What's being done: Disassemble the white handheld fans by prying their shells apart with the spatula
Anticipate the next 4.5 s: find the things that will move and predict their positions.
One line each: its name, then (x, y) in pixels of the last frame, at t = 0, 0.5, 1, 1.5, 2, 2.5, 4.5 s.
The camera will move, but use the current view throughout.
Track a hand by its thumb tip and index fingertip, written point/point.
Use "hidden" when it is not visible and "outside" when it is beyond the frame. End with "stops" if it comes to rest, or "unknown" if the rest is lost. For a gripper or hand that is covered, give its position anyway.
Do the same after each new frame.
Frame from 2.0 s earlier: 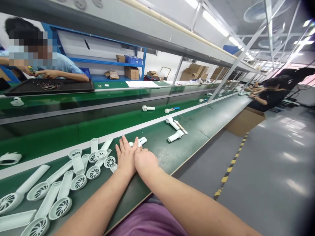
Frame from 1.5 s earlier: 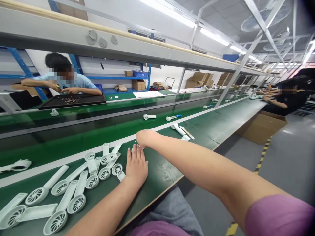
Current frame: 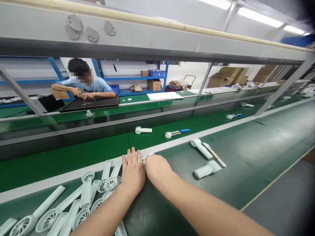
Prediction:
white spatula: (150, 155) (153, 159) (161, 168) (159, 163) (158, 172) (162, 179) hidden
white handheld fan: (145, 158) (148, 164) (163, 177) (162, 190) (159, 198) (161, 192) (118, 137)
white handheld fan: (143, 130) (143, 130) (143, 130) (143, 130) (143, 130) (143, 130) (153, 194)
white fan shell with grille: hidden hidden (146, 172) (145, 178) (143, 175) (121, 143) hidden
left hand: (141, 164)/(138, 151) (141, 175)/(143, 164) (140, 179)/(139, 179) (137, 187)/(134, 186) (140, 184)/(141, 183) (124, 149)/(119, 149) (152, 198)/(153, 182)
right hand: (150, 165)/(148, 166) (159, 162)/(159, 163) (172, 182)/(171, 186) (153, 176)/(160, 177) (150, 190)/(157, 193) (155, 199)/(161, 202) unknown

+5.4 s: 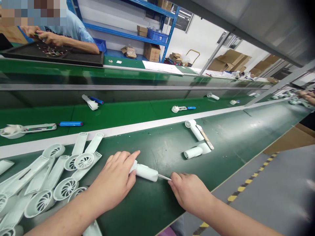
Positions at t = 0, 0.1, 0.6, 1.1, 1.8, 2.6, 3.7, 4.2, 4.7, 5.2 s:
white spatula: (165, 178) (165, 178) (164, 178) hidden hidden (145, 165) (159, 163) (185, 164) (199, 150) (171, 171)
white handheld fan: (143, 170) (143, 171) (141, 170) (138, 169) (140, 171) (141, 164) (124, 126) outside stops
white handheld fan: (197, 151) (197, 151) (197, 151) (197, 151) (197, 151) (197, 151) (197, 151) (197, 151) (197, 151) (162, 171)
white fan shell with grille: hidden hidden hidden hidden hidden (142, 179) (121, 177) (121, 177) (97, 184) (66, 192)
left hand: (133, 169)/(140, 153) (133, 170)/(140, 154) (132, 169)/(139, 152) (133, 169)/(137, 150) (131, 169)/(135, 149) (129, 173)/(139, 153) (117, 133)/(119, 125) (124, 151)/(126, 134) unknown
right hand: (171, 181)/(176, 188) (171, 181)/(176, 188) (174, 185)/(177, 189) (169, 193)/(161, 186) (176, 191)/(166, 188) (164, 184)/(153, 174) (170, 163)/(170, 170) (187, 167)/(180, 163) (208, 155)/(201, 142) (172, 171)/(166, 160)

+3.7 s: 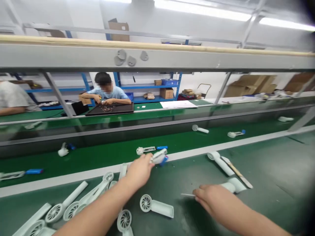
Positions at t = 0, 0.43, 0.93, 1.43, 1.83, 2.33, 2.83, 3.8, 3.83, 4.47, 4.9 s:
white spatula: (188, 195) (217, 200) (233, 185) (204, 207) (191, 211) (196, 204) (193, 207) (192, 209) (191, 208) (185, 207) (180, 205)
white handheld fan: (158, 157) (99, 150) (99, 150) (99, 150) (99, 150) (99, 150) (99, 150) (99, 150) (99, 150) (99, 150) hidden
white handheld fan: (233, 186) (233, 186) (233, 186) (194, 205) (183, 223) (177, 195) (174, 201) (173, 197) (173, 197) (173, 197) (173, 200)
white fan shell with grille: (157, 206) (157, 206) (139, 207) (120, 208) (124, 209) stops
left hand: (152, 162)/(152, 156) (158, 177)/(158, 163) unknown
right hand: (200, 196)/(202, 204) (219, 202)/(212, 198) (247, 193)/(232, 175) (205, 208)/(197, 193) (194, 216)/(181, 203) (192, 202)/(189, 202) (205, 214)/(202, 215) (219, 228)/(210, 224) (219, 227)/(210, 224) (202, 225)/(190, 212) (195, 216)/(190, 207)

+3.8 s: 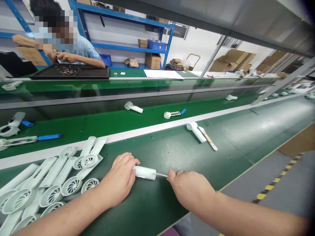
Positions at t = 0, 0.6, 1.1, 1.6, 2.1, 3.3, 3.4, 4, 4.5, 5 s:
white spatula: (162, 175) (156, 175) (152, 175) (149, 177) hidden (158, 111) (157, 110) (161, 159) (168, 181) (165, 175)
white handheld fan: (143, 172) (142, 174) (142, 178) (137, 180) (134, 174) (65, 100) stops
white handheld fan: (133, 107) (133, 107) (133, 107) (133, 107) (133, 107) (65, 119) (61, 120) (122, 163) (145, 172) (149, 176)
left hand: (134, 171)/(140, 166) (134, 171)/(142, 160) (133, 175)/(141, 158) (132, 176)/(140, 156) (134, 177)/(138, 154) (71, 120)/(68, 113) (64, 120)/(61, 114) (115, 167)/(119, 159) (143, 179)/(141, 162) (143, 174)/(148, 172)
right hand: (184, 186)/(177, 185) (170, 188)/(161, 179) (165, 182)/(161, 175) (175, 190)/(169, 188) (132, 193)/(135, 195) (159, 115)/(162, 112) (157, 117)/(157, 115) (167, 165)/(164, 169) (179, 186)/(175, 184) (182, 183)/(178, 183)

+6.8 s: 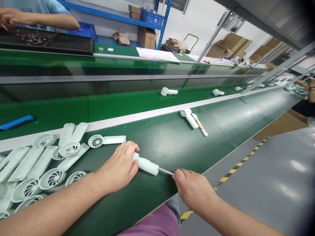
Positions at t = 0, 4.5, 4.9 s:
white spatula: (167, 172) (177, 148) (176, 147)
white handheld fan: (145, 165) (118, 72) (45, 86)
white handheld fan: (169, 92) (169, 92) (85, 92)
left hand: (136, 160)/(139, 153) (98, 79)/(96, 80) (80, 101)/(79, 99)
right hand: (176, 176)/(179, 183) (178, 152)/(171, 151) (179, 151)/(171, 150)

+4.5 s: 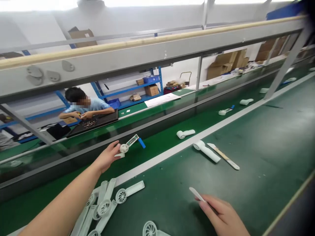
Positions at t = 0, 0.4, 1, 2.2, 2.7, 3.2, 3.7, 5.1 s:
white spatula: (198, 195) (197, 194) (199, 198) (200, 226) (202, 228) (200, 224) hidden hidden
white handheld fan: (128, 145) (97, 169) stops
white handheld fan: (120, 155) (113, 158) (174, 206) (175, 216) (175, 216) (174, 214) (171, 213) (170, 217)
left hand: (121, 145)/(120, 143) (112, 161)/(112, 159) (167, 225)/(166, 196) (165, 215)/(166, 202) (164, 214)/(167, 204) (163, 212)/(168, 204) (162, 212)/(168, 195) (160, 215)/(164, 190)
right hand: (200, 201)/(194, 200) (200, 200)/(194, 199) (201, 204)/(200, 205) (214, 233)/outside (216, 233)/(212, 234) outside outside (184, 213)/(180, 214)

